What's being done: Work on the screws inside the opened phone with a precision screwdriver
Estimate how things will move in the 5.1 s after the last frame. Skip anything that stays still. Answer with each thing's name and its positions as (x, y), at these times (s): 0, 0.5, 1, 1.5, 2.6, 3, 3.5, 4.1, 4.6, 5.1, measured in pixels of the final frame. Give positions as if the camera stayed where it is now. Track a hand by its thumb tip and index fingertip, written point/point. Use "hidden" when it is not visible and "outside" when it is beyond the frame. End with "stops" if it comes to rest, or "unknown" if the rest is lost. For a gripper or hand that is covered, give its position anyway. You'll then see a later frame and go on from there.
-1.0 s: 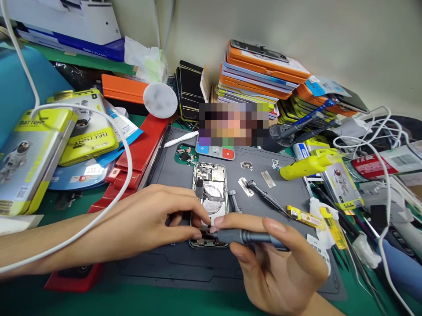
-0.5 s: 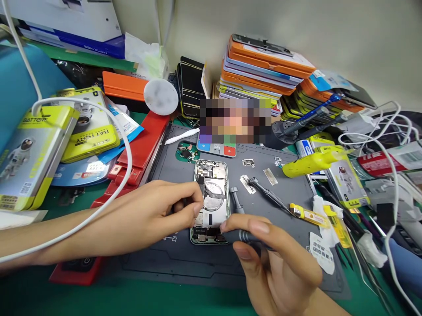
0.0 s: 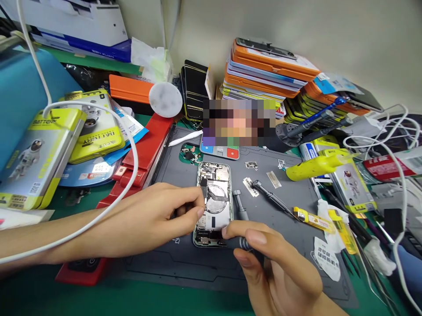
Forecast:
gray precision screwdriver: (240, 242) (238, 246) (235, 247) (238, 243) (228, 235) (224, 239) (247, 251) (248, 251) (238, 251) (298, 242)
left hand: (202, 210)/(188, 227) (200, 210)/(185, 227) (201, 210)/(186, 226) (205, 226)/(202, 233) (207, 222)/(200, 232) (207, 216)/(201, 230) (205, 202)/(187, 223) (206, 210)/(188, 230) (206, 202)/(192, 217) (209, 227)/(209, 232)
right hand: (244, 247)/(240, 234) (245, 250)/(239, 240) (245, 267)/(218, 252) (237, 270)/(223, 231) (243, 255)/(230, 220) (262, 258)/(225, 235) (247, 264)/(215, 245) (266, 271)/(218, 249) (234, 260)/(208, 249) (278, 235)/(340, 197)

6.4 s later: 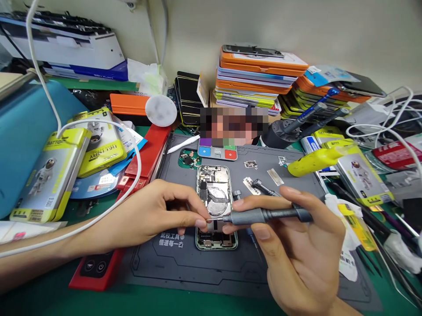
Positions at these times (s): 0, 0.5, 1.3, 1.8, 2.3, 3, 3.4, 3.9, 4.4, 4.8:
gray precision screwdriver: (261, 216) (262, 216) (257, 212) (255, 210) (253, 210) stops
left hand: (209, 221)/(210, 226) (208, 222)/(211, 225) (210, 229)/(208, 231) (210, 231)/(209, 232) (210, 226)/(209, 228) (207, 230)/(210, 232) (208, 232)/(209, 235) (212, 241)/(212, 237) (212, 242)/(210, 239) (210, 234)/(210, 235)
right hand: (262, 223)/(288, 189) (264, 221)/(289, 188) (260, 216)/(279, 183) (261, 213)/(278, 179) (259, 216)/(274, 182) (261, 212)/(270, 177) (260, 212)/(269, 177) (262, 208)/(270, 171) (262, 209)/(271, 171) (260, 207)/(269, 169)

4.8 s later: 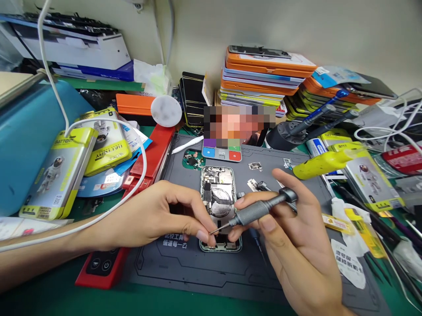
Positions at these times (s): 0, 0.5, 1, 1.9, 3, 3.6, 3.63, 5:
gray precision screwdriver: (258, 211) (256, 211) (279, 226) (244, 244) (246, 258) hidden hidden (228, 244)
left hand: (214, 236)/(215, 237) (214, 237)/(215, 239) (209, 194)/(217, 217) (213, 201)/(210, 228) (214, 205)/(212, 228) (215, 203)/(212, 227) (215, 203)/(212, 227) (210, 201)/(209, 227)
right hand: (267, 210)/(276, 172) (266, 213)/(274, 172) (270, 223)/(308, 181) (245, 250)/(241, 227) outside/(218, 261) (244, 259)/(221, 255) (244, 258)/(221, 256) (217, 268)/(205, 238)

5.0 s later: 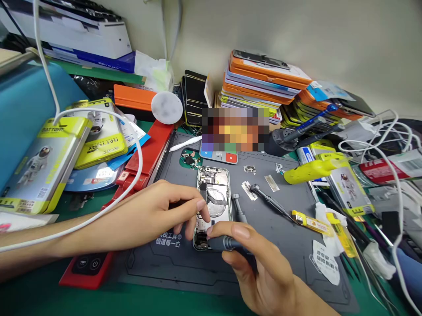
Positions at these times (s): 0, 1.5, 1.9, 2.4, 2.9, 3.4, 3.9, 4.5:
gray precision screwdriver: (224, 243) (234, 265) (231, 260) (231, 264) (228, 264) (230, 261) (218, 252) (215, 251)
right hand: (211, 266)/(203, 236) (237, 265)/(205, 270) (238, 274)/(204, 268) (232, 264)/(207, 276) (224, 278)/(203, 276) (237, 272)/(210, 270) (249, 271)/(213, 253) (246, 271)/(209, 251)

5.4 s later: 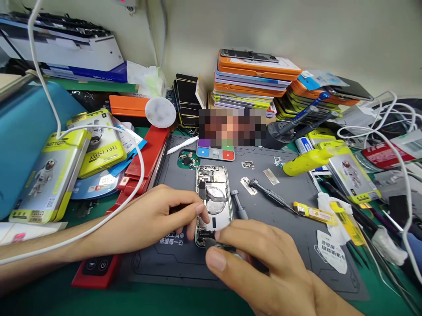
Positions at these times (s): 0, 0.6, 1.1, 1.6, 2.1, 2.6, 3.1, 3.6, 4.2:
gray precision screwdriver: (221, 248) (211, 244) (259, 193) (228, 202) stops
blue-gray precision screwdriver: (240, 209) (240, 209) (240, 209) (242, 218) (243, 215) (222, 227) (208, 242) (193, 245) (211, 242)
left hand: (206, 204)/(206, 226) (205, 206)/(197, 231) (204, 205)/(205, 229) (206, 204)/(201, 229) (205, 206)/(201, 229) (199, 191)/(176, 222) (199, 196)/(179, 224) (202, 197)/(182, 225) (206, 217)/(213, 215)
right hand: (232, 255)/(201, 255) (225, 262)/(202, 238) (254, 181)/(254, 161) (232, 196)/(247, 200) (240, 195)/(250, 208) (234, 234)/(238, 199) (222, 251)/(218, 222) (207, 256)/(194, 250) (225, 247)/(226, 220)

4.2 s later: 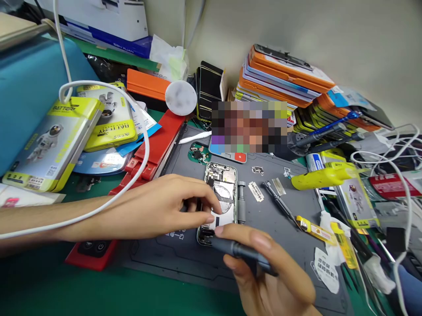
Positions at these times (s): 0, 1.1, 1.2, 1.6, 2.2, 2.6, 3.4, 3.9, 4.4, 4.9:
blue-gray precision screwdriver: (241, 252) (233, 249) (233, 248) (226, 247) (220, 255) (233, 252) (268, 241) (237, 238) (236, 237) (221, 249)
left hand: (214, 217)/(221, 217) (219, 207)/(206, 217) (218, 206)/(204, 216) (217, 198)/(192, 214) (216, 199)/(183, 211) (218, 199)/(195, 211) (208, 229)/(211, 237) (217, 213)/(209, 233) (210, 222)/(210, 236) (215, 198)/(199, 218)
right hand: (234, 253)/(253, 229) (233, 253)/(250, 229) (233, 252)/(249, 229) (235, 255)/(231, 239) (236, 276)/(221, 265) (229, 258)/(240, 232) (255, 240)/(292, 218) (231, 248)/(242, 217) (232, 248)/(246, 215) (214, 264)/(210, 240)

